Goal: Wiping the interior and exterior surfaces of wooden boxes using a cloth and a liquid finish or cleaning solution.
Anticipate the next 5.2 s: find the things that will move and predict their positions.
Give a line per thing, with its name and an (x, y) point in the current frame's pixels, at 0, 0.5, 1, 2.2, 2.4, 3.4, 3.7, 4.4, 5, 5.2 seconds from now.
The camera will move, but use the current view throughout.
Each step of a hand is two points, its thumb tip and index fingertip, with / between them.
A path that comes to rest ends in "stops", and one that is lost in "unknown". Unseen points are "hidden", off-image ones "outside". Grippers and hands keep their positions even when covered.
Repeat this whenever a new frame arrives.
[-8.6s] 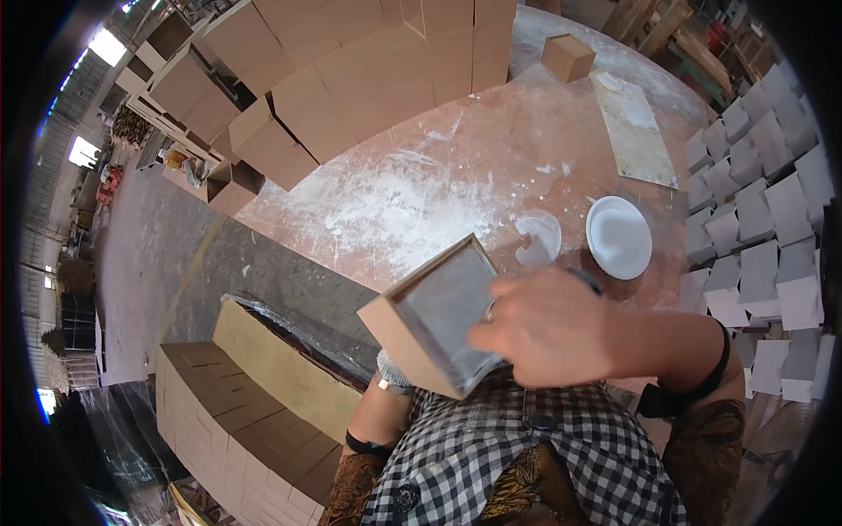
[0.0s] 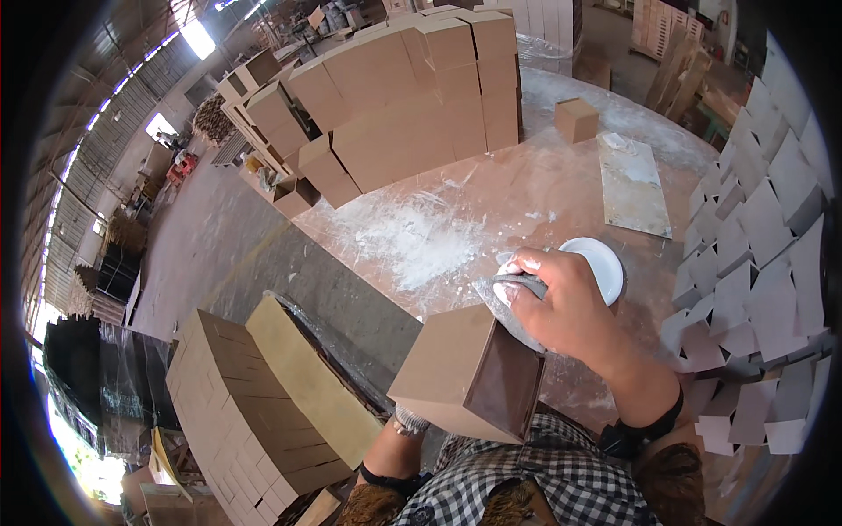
open square wooden box: hidden hidden (395, 336) (455, 378) (441, 359) (437, 355) (438, 353) hidden hidden hidden
gray wiping cloth: (522, 284) (520, 283) (520, 366) (522, 307) (526, 322) (553, 371) (549, 355) (493, 352) (560, 359) (592, 350)
right hand: (511, 285)/(509, 279) (521, 295)/(517, 280) (529, 378)/(522, 370) (524, 307)/(520, 296) (538, 325)/(521, 306) (545, 379)/(482, 359) (546, 337)/(490, 336) (507, 356)/(501, 350) (555, 364)/(553, 356) (605, 329)/(591, 322)

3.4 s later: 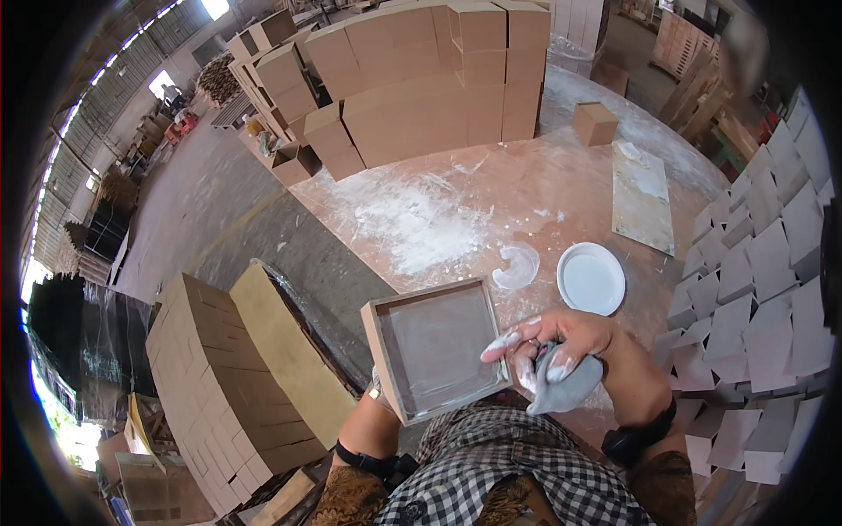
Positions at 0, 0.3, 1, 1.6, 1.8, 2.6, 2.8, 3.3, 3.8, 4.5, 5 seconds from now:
open square wooden box: (435, 350) (438, 348) hidden hidden hidden (508, 322) (510, 325) (507, 332) (508, 333) (519, 331) (523, 329)
gray wiping cloth: (563, 381) (560, 364) (505, 356) (561, 366) (589, 358) (586, 369) (608, 325) (608, 306) (603, 313) (546, 325) (550, 315)
right hand: (556, 390)/(489, 361) (560, 346)/(499, 337) (519, 361)/(513, 355) (556, 370)/(555, 362) (604, 339)/(591, 330) (601, 357)/(594, 347) (612, 315)/(610, 309) (607, 293)/(611, 286) (601, 321)/(602, 311) (562, 330)/(555, 317) (566, 315)/(559, 304)

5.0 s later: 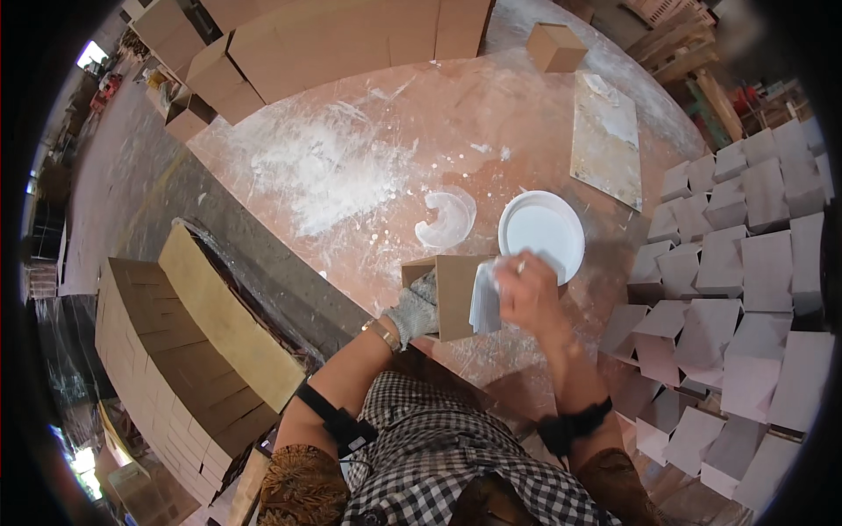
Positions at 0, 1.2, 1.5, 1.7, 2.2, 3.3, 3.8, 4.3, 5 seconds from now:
gray wiping cloth: (487, 289) (450, 313) (451, 340) (444, 244) (445, 241) (466, 340) (435, 341) (421, 335) (468, 238)
left hand: (467, 324)/(470, 281) (457, 311)/(462, 287) (464, 311)/(468, 284) (465, 311)/(470, 287) (470, 297)/(476, 285) (460, 321)/(464, 291) (460, 315)/(465, 287) (440, 284)/(458, 280) (455, 311)/(459, 286)
right hand: (507, 289)/(499, 275) (470, 323)/(459, 313) (462, 357)/(453, 355) (467, 267)/(460, 254) (466, 269)/(458, 263) (480, 346)/(470, 345) (459, 342)/(447, 341) (445, 338)/(434, 333) (486, 259)/(479, 250)

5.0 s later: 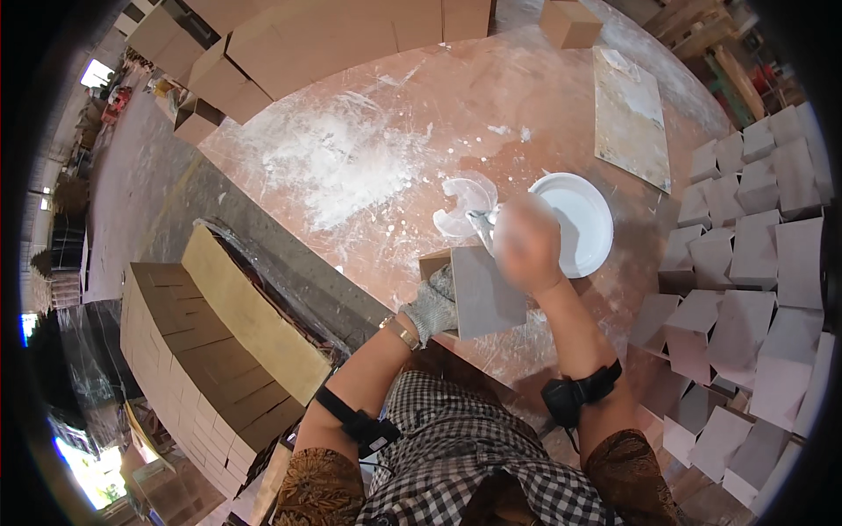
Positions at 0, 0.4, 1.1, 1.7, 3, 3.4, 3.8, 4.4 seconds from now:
open square wooden box: (476, 291) (476, 292) (475, 296) (474, 279) (481, 297) (459, 320) (466, 304) (473, 287)
gray wiping cloth: (484, 227) (507, 240) (465, 234) (552, 359) (513, 386) (573, 344) (553, 338) (518, 318)
left hand: (476, 304)/(481, 277) (478, 314)/(482, 277) (482, 306)/(489, 281) (476, 305)/(483, 273) (479, 319)/(485, 286) (456, 320)/(469, 300) (472, 308)/(469, 284) (482, 287)/(475, 268)
right hand: (505, 249)/(496, 240) (518, 250)/(511, 241) (490, 255)/(481, 244) (564, 359)/(565, 336) (519, 387)/(515, 376) (600, 333)/(580, 311) (577, 323)/(554, 307) (516, 305)/(518, 293)

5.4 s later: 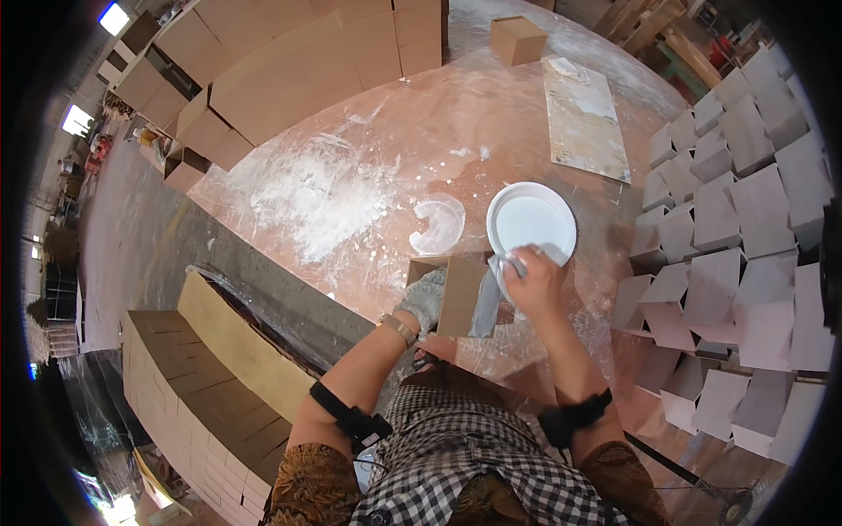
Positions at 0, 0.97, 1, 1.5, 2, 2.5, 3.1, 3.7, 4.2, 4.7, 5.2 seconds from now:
gray wiping cloth: (508, 272) (462, 318) (459, 333) (453, 313) (461, 251) (534, 242) (554, 238) (464, 291) (471, 253) (450, 283) (443, 344)
right hand: (510, 266)/(513, 258) (477, 317)/(471, 308) (468, 335)/(463, 327) (467, 321)/(458, 317) (464, 258)/(458, 252) (539, 238)/(538, 229) (554, 235)/(555, 225) (473, 294)/(466, 285) (478, 270)/(473, 264) (461, 300)/(453, 293) (445, 363)/(440, 362)

